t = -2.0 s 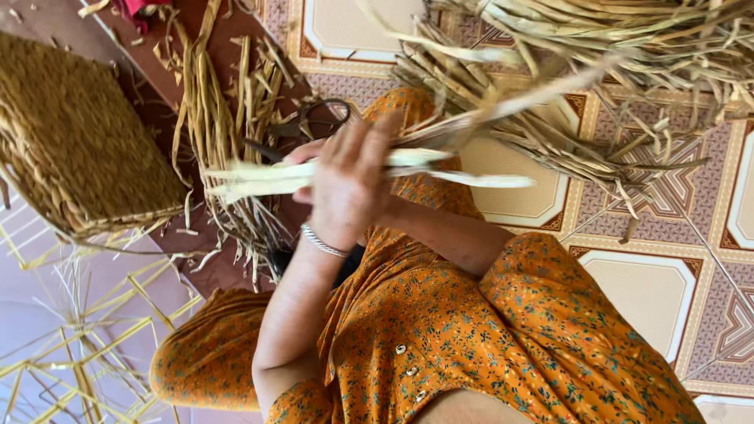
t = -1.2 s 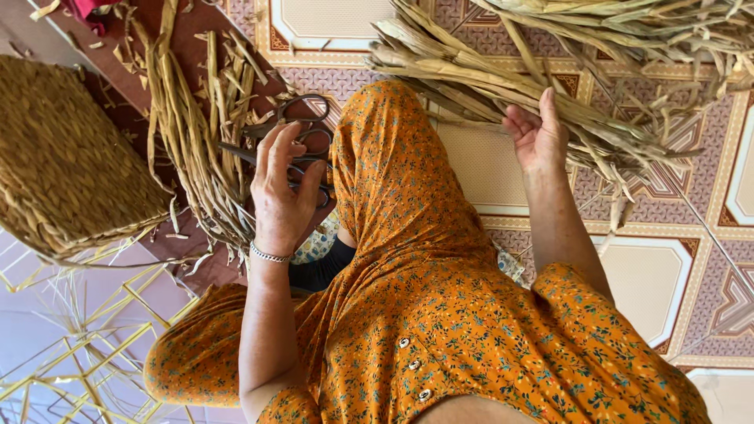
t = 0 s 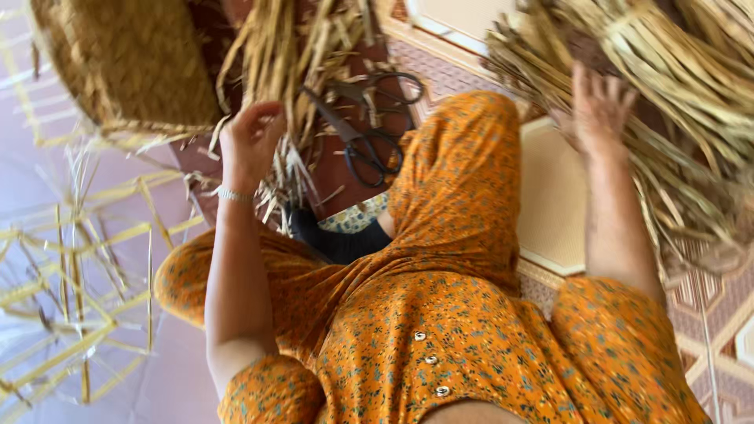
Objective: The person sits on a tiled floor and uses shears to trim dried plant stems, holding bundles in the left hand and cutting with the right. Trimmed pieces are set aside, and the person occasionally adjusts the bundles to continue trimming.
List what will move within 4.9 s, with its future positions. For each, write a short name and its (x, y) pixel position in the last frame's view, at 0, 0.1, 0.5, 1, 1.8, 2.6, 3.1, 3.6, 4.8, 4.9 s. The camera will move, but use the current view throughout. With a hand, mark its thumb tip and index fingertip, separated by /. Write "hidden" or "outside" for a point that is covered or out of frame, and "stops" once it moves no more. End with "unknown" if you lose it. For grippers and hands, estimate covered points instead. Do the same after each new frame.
large black shears: (351, 139) (351, 139) (351, 139) (317, 115) (284, 41) (221, 95) (230, 101) (205, 122) (278, 61) (280, 57)
bunch of long dried stems: (595, 124) (583, 101) stops
bunch of dried stems with curly ends: (277, 71) (277, 71) (272, 86) (235, 88) (181, 129) (167, 101) (154, 105) (152, 93) (182, 82) (200, 72)
left hand: (279, 119)/(275, 106) (262, 105)/(256, 96) (304, 105)/(279, 90) (276, 83)/(278, 86) (244, 115)/(255, 115) (252, 70)/(266, 60) (245, 76)/(262, 68) (232, 70)/(233, 41) (241, 72)/(233, 71) (265, 65)/(248, 62)
right hand: (546, 116)/(577, 53) (552, 120)/(597, 48) (384, 142)/(388, 123) (361, 151)/(362, 113) (358, 55)/(330, 29) (295, 120)/(295, 72) (303, 119)/(301, 87) (295, 139)/(297, 88) (313, 93)/(322, 78) (319, 77)/(325, 72)

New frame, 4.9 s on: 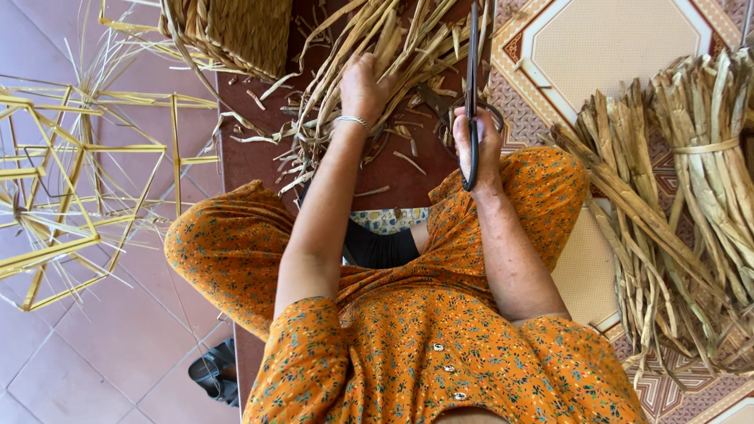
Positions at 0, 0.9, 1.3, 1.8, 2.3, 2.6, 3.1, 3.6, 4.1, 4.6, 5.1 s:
large black shears: (471, 108) (476, 117) (452, 131) (449, 129) (459, 91) (454, 104) (537, 65) (536, 26) (473, 52) (414, 87) (408, 88)
small black scissors: (448, 111) (448, 111) (448, 111) (448, 111) (448, 111) (432, 113) (515, 47) (526, 48) (535, 48) stops
bunch of dried stems with curly ends: (371, 77) (396, 104) (395, 93) (389, 99) (319, 82) (338, 84) (369, 73) (372, 80) (373, 90) (333, 82) (327, 79)
left hand: (395, 77)/(382, 68) (406, 111)/(413, 109) (419, 92)/(421, 82) (413, 100)/(418, 95) (325, 59)/(331, 68) (357, 76)/(352, 67) (379, 72)/(370, 76) (384, 83)/(374, 89) (394, 90)/(398, 78) (364, 73)/(363, 58) (363, 72)/(363, 56)
right hand: (457, 117)/(457, 112) (474, 132)/(459, 110) (442, 151)/(442, 126) (444, 146)/(439, 131) (463, 109)/(468, 93) (479, 127)/(472, 101) (539, 72)/(548, 66) (505, 26)/(521, 18) (431, 73)/(449, 45) (415, 116)/(405, 74) (405, 113)/(399, 84)

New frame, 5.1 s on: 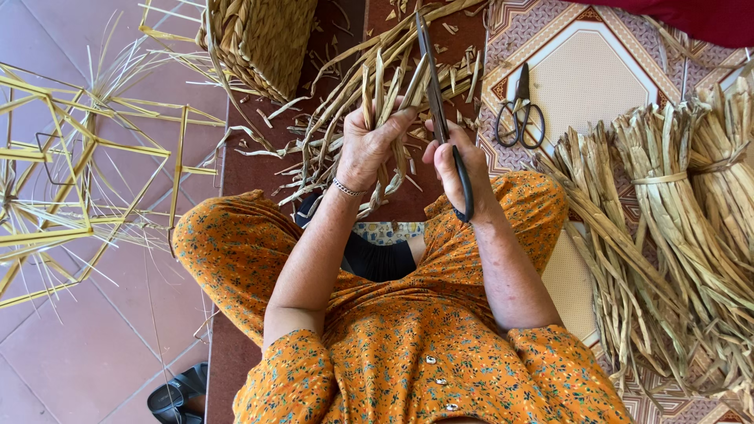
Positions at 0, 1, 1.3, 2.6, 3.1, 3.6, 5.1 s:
large black shears: (442, 130) (495, 124) (497, 122) (456, 127) (445, 130) (450, 135) (484, 127)
bunch of dried stems with curly ends: (379, 118) (366, 92) (389, 112) (403, 106) (399, 105) (399, 104) (401, 118)
left hand: (408, 115)/(409, 104) (370, 91)/(365, 87) (402, 114)/(393, 108) (423, 103)/(422, 102) (423, 104)/(424, 106) (423, 103)/(423, 104) (415, 127)/(409, 117)
right hand: (442, 146)/(431, 127) (504, 118)/(477, 135) (502, 115)/(476, 132) (452, 137)/(446, 129) (446, 142)/(433, 147) (454, 146)/(434, 138) (491, 127)/(466, 122)

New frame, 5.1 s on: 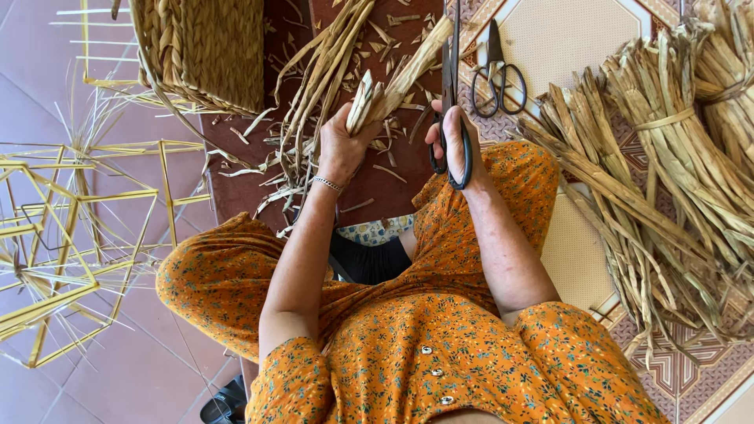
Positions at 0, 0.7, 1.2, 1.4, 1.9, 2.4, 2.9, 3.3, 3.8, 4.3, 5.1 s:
large black shears: (451, 108) (419, 124) (420, 115) (450, 101) (449, 112) (424, 115) (418, 120) (421, 119) (470, 104) (466, 106) (445, 98)
bunch of dried stems with curly ends: (363, 118) (363, 104) (354, 107) (349, 100) (377, 91) (363, 103) (365, 101) (362, 101) (345, 93) (371, 90) (361, 107)
left hand: (379, 125)/(371, 115) (385, 91)/(388, 86) (375, 100)/(377, 109) (370, 98)/(357, 101) (386, 93)/(377, 90) (389, 105)/(389, 103) (392, 96)/(394, 99) (388, 96)/(389, 101) (365, 91)/(360, 85) (382, 90)/(374, 83) (386, 116)/(386, 108)
right hand: (456, 109)/(434, 105) (412, 137)/(416, 126) (416, 130)/(410, 130) (447, 105)/(435, 112) (448, 113)/(434, 126) (420, 129)/(417, 116) (419, 132)/(411, 129) (424, 130)/(410, 127) (477, 98)/(447, 114) (473, 104)/(447, 117) (446, 109)/(432, 95)

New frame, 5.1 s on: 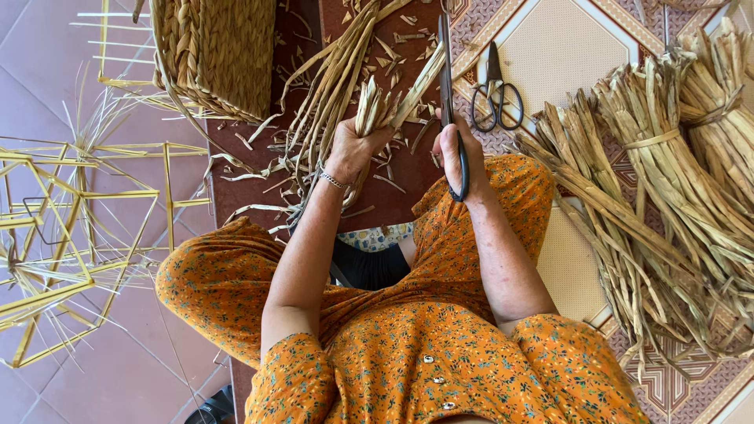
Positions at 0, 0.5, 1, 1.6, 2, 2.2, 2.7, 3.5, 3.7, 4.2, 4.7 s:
large black shears: (449, 118) (434, 126) (440, 117) (436, 117) (450, 100) (467, 95) (466, 98) (455, 112) (449, 117) (431, 111) (430, 118)
bunch of dried stems with curly ends: (369, 124) (372, 112) (309, 109) (346, 86) (358, 106) (359, 120) (368, 119) (304, 91) (321, 77) (334, 78) (336, 79)
left hand: (392, 132)/(392, 125) (398, 107)/(400, 103) (334, 93)/(329, 89) (350, 87)/(347, 82) (379, 108)/(379, 102) (382, 131)/(386, 121) (390, 123)/(393, 114) (321, 84)/(319, 70) (333, 76)/(329, 76) (345, 68)/(342, 55) (346, 70)/(341, 54)
right hand: (450, 128)/(437, 115) (428, 140)/(427, 133) (433, 123)/(425, 130) (433, 118)/(424, 135) (456, 107)/(436, 104) (474, 99)/(450, 90) (460, 107)/(449, 109) (462, 105)/(435, 122) (454, 104)/(429, 126) (435, 104)/(416, 126) (431, 114)/(415, 133)

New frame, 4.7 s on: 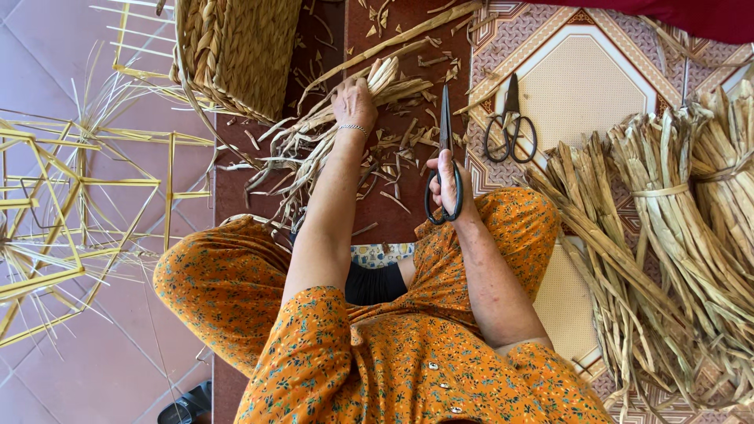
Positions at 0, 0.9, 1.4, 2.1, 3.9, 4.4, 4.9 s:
large black shears: (445, 155) (448, 154) (448, 158) (445, 155) (464, 152) (425, 164) (426, 160)
bunch of dried stems with curly ends: (357, 104) (375, 143) (376, 146) (362, 144) (257, 139) (106, 172) hidden
left hand: (368, 97)/(365, 80) (402, 145)/(403, 144) (401, 150)/(405, 146) (385, 135)/(388, 133) (287, 118)/(285, 110) (64, 133)/(65, 147) unknown
right hand: (448, 153)/(429, 166) (443, 170)/(437, 170) (444, 171)/(432, 169) (442, 172)/(440, 138) (434, 154)/(448, 134) (407, 170)/(426, 157) (410, 170)/(426, 160)

